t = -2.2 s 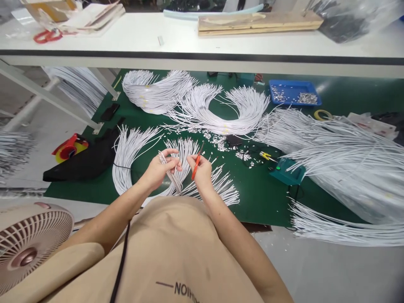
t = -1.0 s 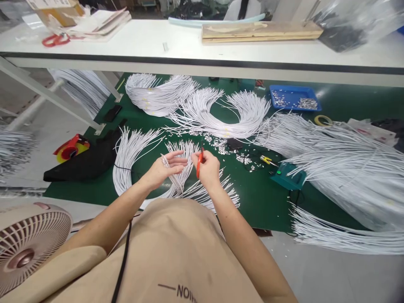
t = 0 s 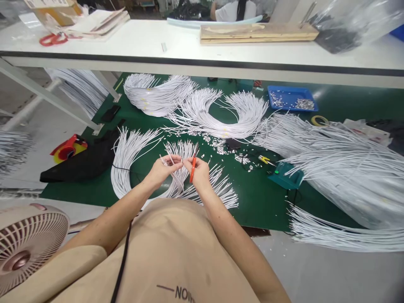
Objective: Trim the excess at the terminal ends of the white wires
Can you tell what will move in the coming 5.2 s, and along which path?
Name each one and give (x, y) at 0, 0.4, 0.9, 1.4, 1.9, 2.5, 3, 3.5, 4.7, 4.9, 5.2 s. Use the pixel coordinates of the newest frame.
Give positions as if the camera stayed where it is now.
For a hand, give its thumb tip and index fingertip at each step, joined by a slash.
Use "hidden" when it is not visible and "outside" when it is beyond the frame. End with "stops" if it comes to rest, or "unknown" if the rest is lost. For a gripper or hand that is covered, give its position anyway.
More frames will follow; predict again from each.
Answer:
orange-handled scissors: (194, 165) (195, 168) (191, 167) (190, 169) (190, 169) (191, 172) (196, 163) (202, 162) (197, 159) (190, 163) (189, 163)
right hand: (185, 160)/(183, 162) (189, 165)/(191, 168) (193, 168)/(195, 171) (190, 169)/(194, 173) (189, 170)/(193, 172) (188, 169)/(191, 173) (185, 162)/(185, 161) (194, 156)/(192, 158) (184, 157)/(184, 157) (187, 163)/(189, 164) (190, 164)/(193, 166)

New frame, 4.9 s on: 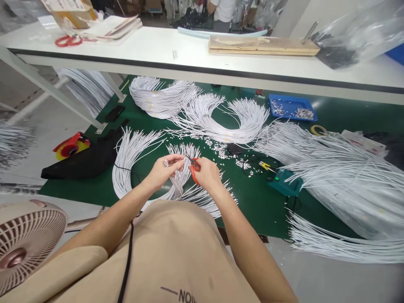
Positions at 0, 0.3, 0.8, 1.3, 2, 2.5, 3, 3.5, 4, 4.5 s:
orange-handled scissors: (194, 166) (193, 166) (193, 166) (198, 170) (203, 165) (200, 165) (185, 169) (193, 170) (200, 166) (192, 173)
left hand: (185, 162)/(186, 159) (185, 162)/(186, 159) (186, 162)/(185, 160) (185, 163)/(185, 161) (188, 163)/(188, 167) (188, 163)/(188, 169) unknown
right hand: (192, 166)/(193, 167) (195, 167)/(196, 169) (196, 169)/(197, 171) (194, 167)/(194, 170) (191, 160)/(190, 163) (190, 159)/(188, 160) (181, 164)/(182, 166) (185, 164)/(185, 165) (189, 163)/(186, 164) (188, 172)/(192, 175)

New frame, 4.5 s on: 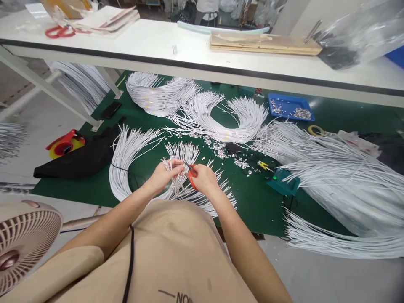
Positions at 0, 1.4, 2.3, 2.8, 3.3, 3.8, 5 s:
orange-handled scissors: (191, 173) (200, 169) (193, 165) (198, 165) (190, 170) (190, 170) (196, 167)
right hand: (188, 172)/(191, 175) (188, 165)/(186, 167) (183, 159)/(181, 160) (186, 161)/(185, 159) (188, 170)/(190, 172) (189, 170)/(192, 172) (187, 161)/(185, 164)

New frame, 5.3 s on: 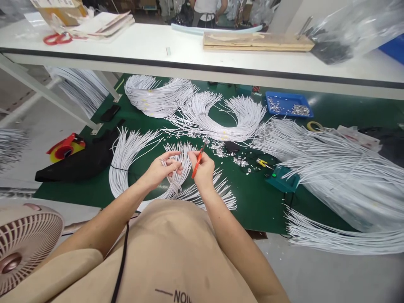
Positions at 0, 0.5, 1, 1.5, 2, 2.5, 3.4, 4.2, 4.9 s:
orange-handled scissors: (199, 160) (190, 169) (190, 169) (193, 164) (174, 175) (194, 166) (187, 166) (188, 169) (197, 161)
left hand: (181, 163)/(181, 153) (181, 163)/(184, 155) (180, 163)/(183, 155) (180, 161)/(182, 153) (166, 149)/(172, 152) (180, 163)/(179, 160) (179, 163)/(178, 159) (179, 164)/(179, 160) (182, 164)/(182, 161)
right hand: (191, 153)/(189, 154) (191, 169)/(191, 170) (190, 168)/(192, 173) (183, 156)/(181, 159) (171, 174)/(175, 177) (185, 160)/(183, 162) (189, 166)/(192, 169) (186, 169)/(191, 173) (185, 157)/(184, 158)

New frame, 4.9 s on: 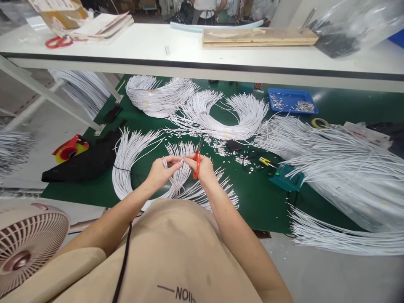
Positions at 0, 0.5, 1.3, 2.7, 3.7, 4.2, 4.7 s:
orange-handled scissors: (198, 161) (195, 164) (177, 175) (184, 171) (185, 173) (187, 173) (195, 168)
left hand: (183, 164)/(182, 161) (183, 164)/(185, 154) (174, 153)/(179, 157) (178, 175)/(176, 167) (179, 167)/(178, 164) (179, 165)/(181, 169) (182, 167)/(182, 165)
right hand: (185, 157)/(185, 157) (185, 160)/(184, 162) (174, 171)/(176, 173) (175, 166)/(176, 167) (184, 172)/(188, 175) (187, 173)/(188, 175) (184, 163)/(182, 163)

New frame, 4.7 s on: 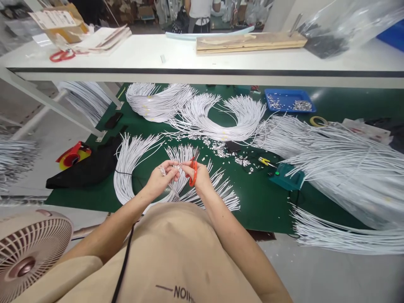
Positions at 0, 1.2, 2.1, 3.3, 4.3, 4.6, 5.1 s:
orange-handled scissors: (193, 170) (172, 171) (185, 172) (192, 166) (172, 170) (178, 169) (184, 168)
small bunch of white wires: (170, 183) (170, 180) (166, 179) (168, 179) (169, 177) (170, 177) (168, 175)
left hand: (180, 169)/(181, 167) (181, 175)/(182, 161) (176, 167)/(175, 165) (178, 167)/(176, 164) (179, 171)/(179, 161) (176, 172)/(177, 163) (173, 162)/(174, 160)
right hand: (182, 166)/(180, 165) (171, 170)/(171, 173) (179, 172)/(183, 174) (181, 164)/(181, 164) (171, 165)/(171, 168) (174, 165)/(174, 168) (178, 162)/(177, 165)

